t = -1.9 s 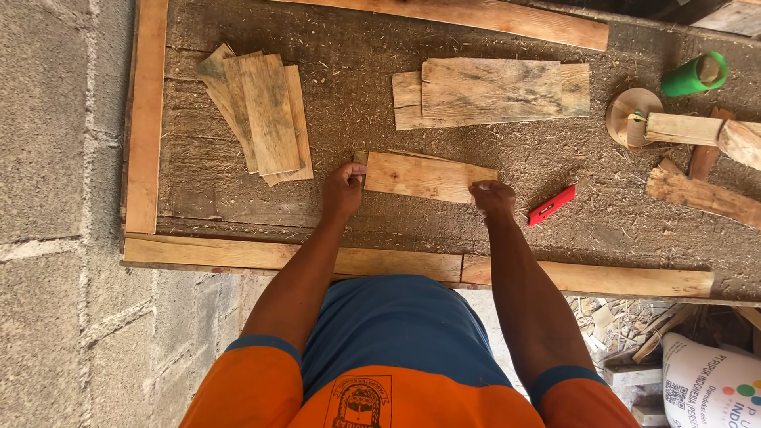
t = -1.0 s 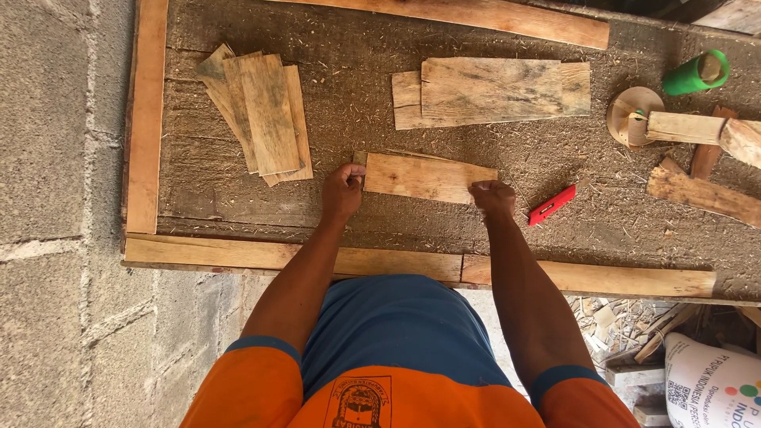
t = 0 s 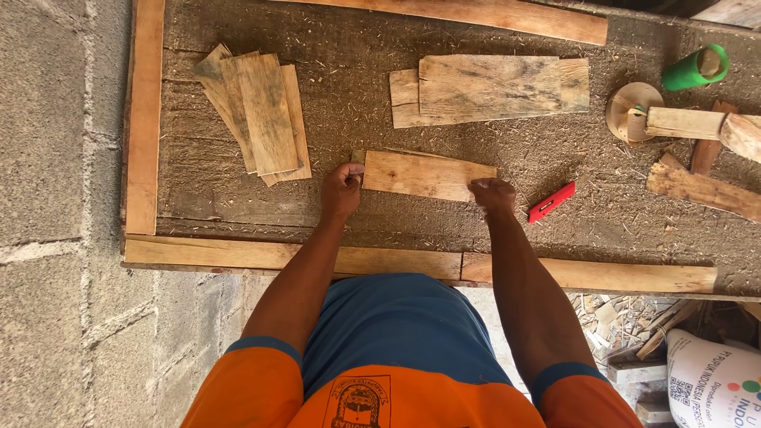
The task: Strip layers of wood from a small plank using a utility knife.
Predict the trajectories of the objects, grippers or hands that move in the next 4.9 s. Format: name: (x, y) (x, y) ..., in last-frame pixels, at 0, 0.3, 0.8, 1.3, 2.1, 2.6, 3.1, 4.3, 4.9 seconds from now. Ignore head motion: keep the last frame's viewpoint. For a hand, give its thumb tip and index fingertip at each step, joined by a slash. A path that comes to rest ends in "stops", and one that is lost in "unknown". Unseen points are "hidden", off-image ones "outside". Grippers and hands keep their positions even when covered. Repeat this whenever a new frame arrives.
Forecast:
red utility knife: (552, 202) (552, 202) (552, 202) (552, 202) (552, 202) (552, 202) (552, 202) (543, 186) (483, 187)
left hand: (355, 177)/(362, 168) (354, 178)/(362, 168) (356, 179)/(362, 168) (354, 176)/(354, 158) (365, 179)/(363, 161) (375, 190)/(372, 178) (420, 205)/(419, 183) (458, 199)/(457, 173) (436, 205)/(461, 190)
right hand: (471, 188)/(475, 185) (471, 186)/(474, 184) (470, 186)/(473, 184) (470, 186)/(473, 184) (469, 187)/(473, 185) (467, 187)/(472, 187) (466, 189)/(470, 190) (532, 201)/(533, 190) (478, 209)/(483, 179)

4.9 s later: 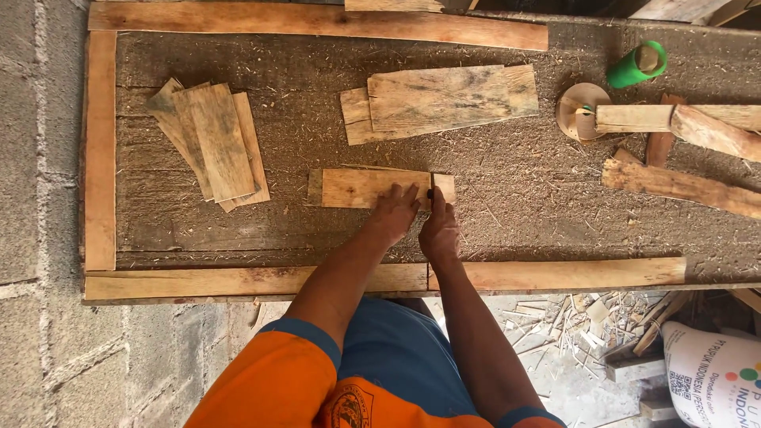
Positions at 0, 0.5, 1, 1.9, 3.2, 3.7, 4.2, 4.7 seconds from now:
red utility knife: (433, 195) (433, 192) (431, 193) (432, 205) (435, 207) (431, 195) (433, 195) (433, 221)
left hand: (394, 216)/(419, 198) (400, 221)/(424, 201) (401, 223)/(422, 198) (401, 223)/(423, 202) (396, 228)/(426, 206) (388, 236)/(427, 205) (399, 227)/(426, 208) (401, 228)/(425, 204)
right hand: (436, 217)/(438, 186) (436, 218)/(440, 187) (436, 211)/(432, 188) (436, 223)/(432, 203) (436, 221)/(439, 202) (433, 212)/(438, 190) (438, 214)/(433, 194) (439, 243)/(431, 220)

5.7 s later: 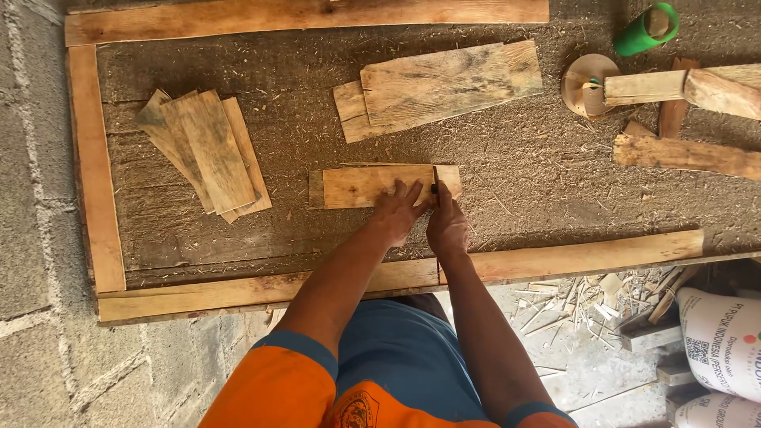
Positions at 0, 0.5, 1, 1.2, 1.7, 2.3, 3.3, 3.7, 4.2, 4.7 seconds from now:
red utility knife: (436, 188) (435, 187) (438, 212) (437, 226) (439, 189) (435, 183) (440, 200) (434, 188) (432, 203) (494, 203)
left hand: (398, 236)/(433, 197) (403, 224)/(431, 199) (407, 226)/(431, 197) (405, 223)/(430, 197) (399, 228)/(431, 198) (400, 229)/(430, 197) (399, 225)/(429, 200) (397, 232)/(431, 200) stops
right hand: (441, 203)/(443, 181) (444, 205)/(436, 184) (445, 228)/(438, 210) (445, 246)/(438, 222) (442, 201)/(444, 180) (442, 202)/(435, 180) (446, 212)/(445, 190) (439, 205)/(443, 181) (440, 220)/(433, 198) (492, 230)/(501, 189)

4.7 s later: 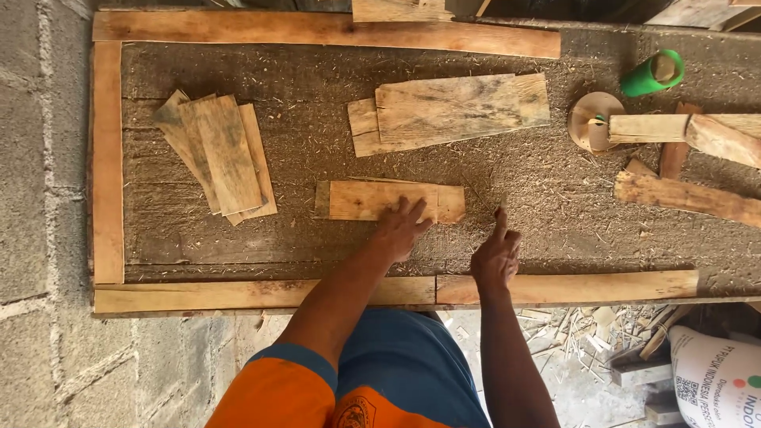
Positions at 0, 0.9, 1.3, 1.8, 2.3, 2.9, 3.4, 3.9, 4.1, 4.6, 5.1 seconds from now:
small thin wooden plank: (391, 201) (382, 201) (381, 200) stops
red utility knife: (499, 221) (506, 218) (506, 218) (487, 207) (442, 217) (455, 221) (483, 209) stops
small wood offcut: (451, 204) (450, 202) (528, 172) stops
left hand: (405, 247)/(434, 216) (404, 246)/(434, 219) (405, 249)/(435, 220) (407, 247)/(434, 217) (401, 256)/(435, 214) (404, 245)/(433, 214) (405, 251)/(424, 209) (410, 251)/(423, 210) (409, 249)/(410, 210) (408, 243)/(403, 216) (406, 249)/(397, 213)
right hand: (493, 250)/(504, 210) (444, 218)/(452, 216) (499, 198)/(537, 191) (493, 224)/(492, 217) (448, 242)/(446, 211) (460, 239)/(454, 214) (479, 247)/(489, 205) (420, 194)/(416, 167) (429, 198)/(416, 169) (429, 200)/(413, 159) (422, 198)/(413, 163)

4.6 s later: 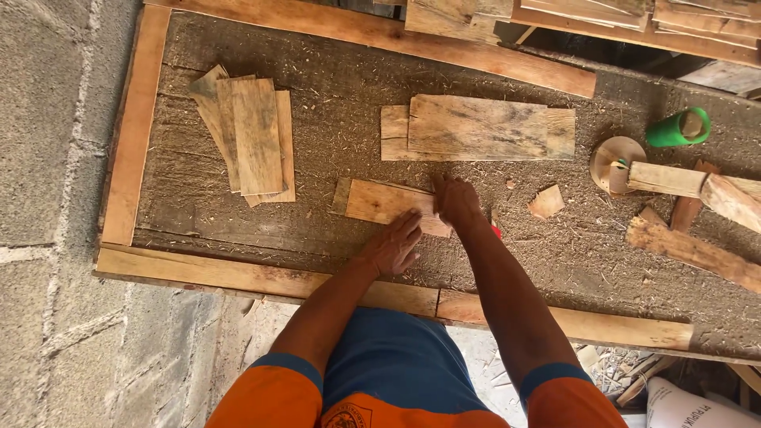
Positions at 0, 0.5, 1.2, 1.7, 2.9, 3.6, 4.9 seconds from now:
small thin wooden plank: (394, 206) (395, 204) (397, 187) (377, 178) stops
red utility knife: (497, 232) (497, 232) (497, 232) (497, 232) (497, 232) (499, 223) (383, 125)
left hand: (418, 254)/(418, 227) (417, 260)/(414, 223) (403, 246)/(400, 219) (372, 227)/(367, 209) (362, 205)/(350, 189) (377, 211)/(384, 200) (381, 211)/(388, 190)
right hand: (445, 216)/(435, 174) (439, 213)/(435, 179) (436, 211)/(442, 210) (389, 217)/(398, 221) (387, 235)/(393, 200) (476, 231)/(510, 212) (407, 135)/(379, 107)

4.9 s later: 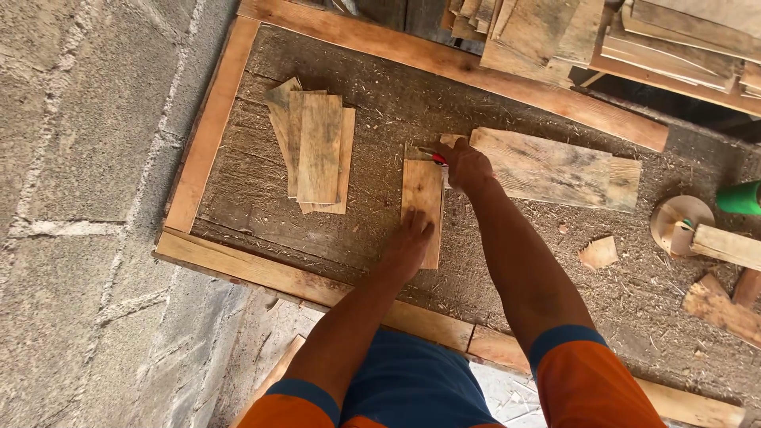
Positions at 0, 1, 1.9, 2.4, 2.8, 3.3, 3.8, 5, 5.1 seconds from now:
red utility knife: (438, 158) (453, 191) (447, 208) (446, 223) (446, 235) (446, 251) (443, 259) (452, 293) (454, 280)
left hand: (419, 241)/(430, 221) (418, 243)/(429, 217) (432, 232)/(437, 216) (422, 239)/(437, 216) (426, 243)/(438, 216) (422, 250)/(438, 217) (426, 238)/(445, 220) (416, 235)/(449, 222) (417, 251)/(435, 211)
right hand: (458, 171)/(435, 139) (455, 202)/(461, 183) (445, 217)/(446, 210) (450, 233)/(444, 221) (451, 246)/(446, 230) (449, 260)/(445, 247) (445, 271)/(443, 256) (454, 306)/(450, 291) (456, 293)/(453, 280)

